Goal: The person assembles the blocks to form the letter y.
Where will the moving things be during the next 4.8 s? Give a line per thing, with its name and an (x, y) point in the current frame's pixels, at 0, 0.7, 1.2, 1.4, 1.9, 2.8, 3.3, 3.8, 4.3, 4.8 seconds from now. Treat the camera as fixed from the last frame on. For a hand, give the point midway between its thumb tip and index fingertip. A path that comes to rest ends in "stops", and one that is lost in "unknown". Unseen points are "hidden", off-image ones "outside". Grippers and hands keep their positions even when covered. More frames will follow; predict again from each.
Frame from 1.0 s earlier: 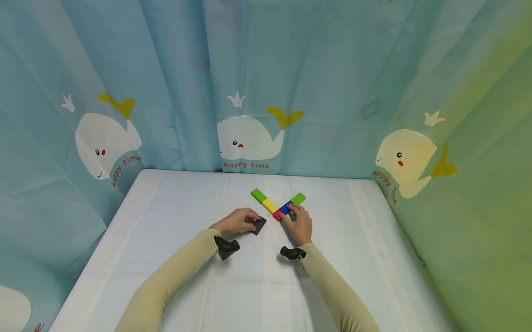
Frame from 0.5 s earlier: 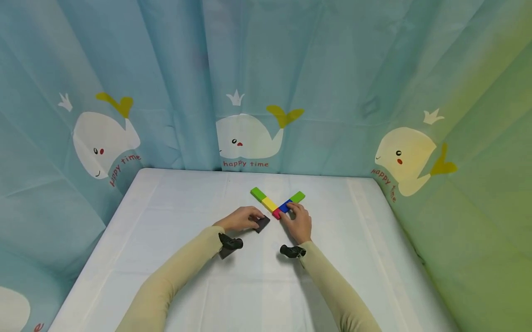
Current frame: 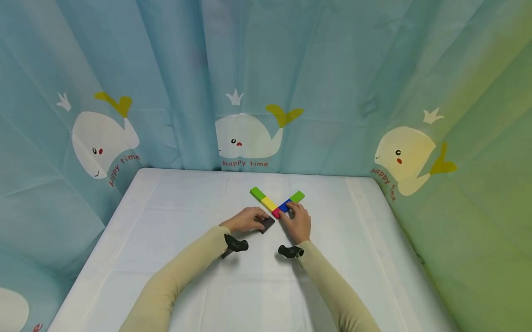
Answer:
left hand: (277, 223) (278, 222) (280, 221) (281, 220) (281, 220) (280, 220) (280, 219) (266, 210) (251, 218) (243, 230)

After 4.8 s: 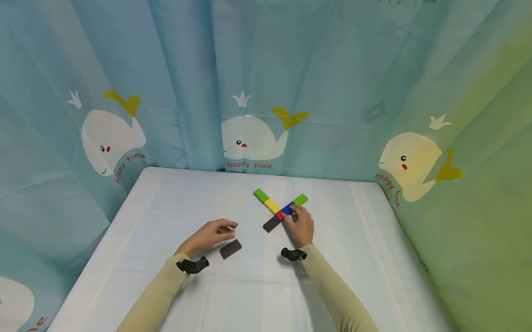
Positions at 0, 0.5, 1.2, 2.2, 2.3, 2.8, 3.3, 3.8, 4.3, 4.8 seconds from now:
dark brown rectangular block: (230, 249) (230, 249) (232, 252) (239, 248) (241, 245) (246, 240) (255, 236) (259, 234) stops
left hand: (246, 231) (242, 242) (241, 252) (250, 248) (251, 245) (258, 238) (266, 236) (270, 234) stops

